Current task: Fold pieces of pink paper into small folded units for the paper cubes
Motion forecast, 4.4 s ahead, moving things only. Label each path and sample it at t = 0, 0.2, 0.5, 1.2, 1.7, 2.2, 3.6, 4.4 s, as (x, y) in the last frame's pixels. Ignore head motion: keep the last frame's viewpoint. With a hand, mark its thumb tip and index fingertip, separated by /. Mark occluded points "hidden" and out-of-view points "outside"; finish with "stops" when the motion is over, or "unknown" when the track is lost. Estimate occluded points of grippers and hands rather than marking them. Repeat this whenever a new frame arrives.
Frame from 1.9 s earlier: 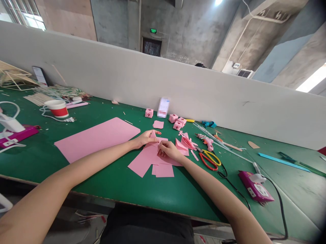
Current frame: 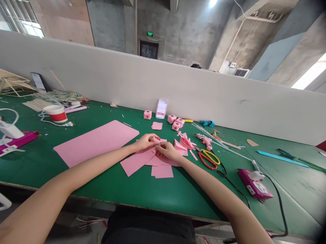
pink paper strip: (140, 159) (140, 157) (142, 159) (143, 160) (143, 162) (143, 163) (143, 166) (143, 166)

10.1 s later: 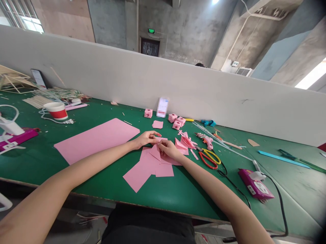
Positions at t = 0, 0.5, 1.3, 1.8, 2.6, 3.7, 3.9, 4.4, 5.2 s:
pink paper strip: (144, 168) (146, 170) (146, 169) (144, 169) (148, 168) (153, 162) (154, 160) (155, 155) (158, 154)
left hand: (160, 141)/(161, 136) (160, 140)/(160, 136) (160, 140)/(160, 136) (162, 142)/(161, 140) (161, 140)/(159, 135) (159, 137)/(159, 134) (159, 137)/(159, 134) (157, 133)/(154, 131) (162, 140)/(162, 135)
right hand: (157, 144)/(159, 150) (157, 143)/(160, 150) (157, 143)/(159, 149) (157, 145)/(159, 151) (157, 144)/(161, 150) (159, 143)/(163, 148) (159, 142)/(164, 148) (159, 141)/(159, 140) (162, 138)/(160, 136)

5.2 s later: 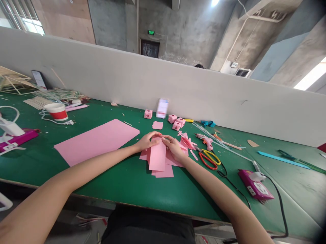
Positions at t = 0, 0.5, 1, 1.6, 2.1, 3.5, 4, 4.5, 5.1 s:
pink paper strip: (158, 155) (159, 153) (156, 151) (151, 150) (152, 150) (150, 153) stops

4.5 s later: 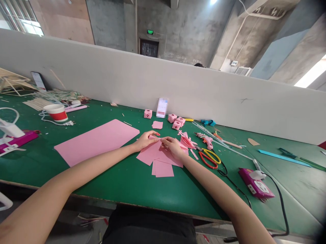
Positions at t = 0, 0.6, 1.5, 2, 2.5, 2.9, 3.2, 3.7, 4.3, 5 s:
left hand: (161, 138)/(160, 136) (161, 138)/(160, 137) (161, 139)/(160, 140) (161, 139)/(160, 140) (161, 139)/(160, 139) (161, 139)/(159, 136) (161, 139)/(159, 136) (160, 138)/(158, 134) (160, 138)/(158, 134) (155, 135)/(157, 133)

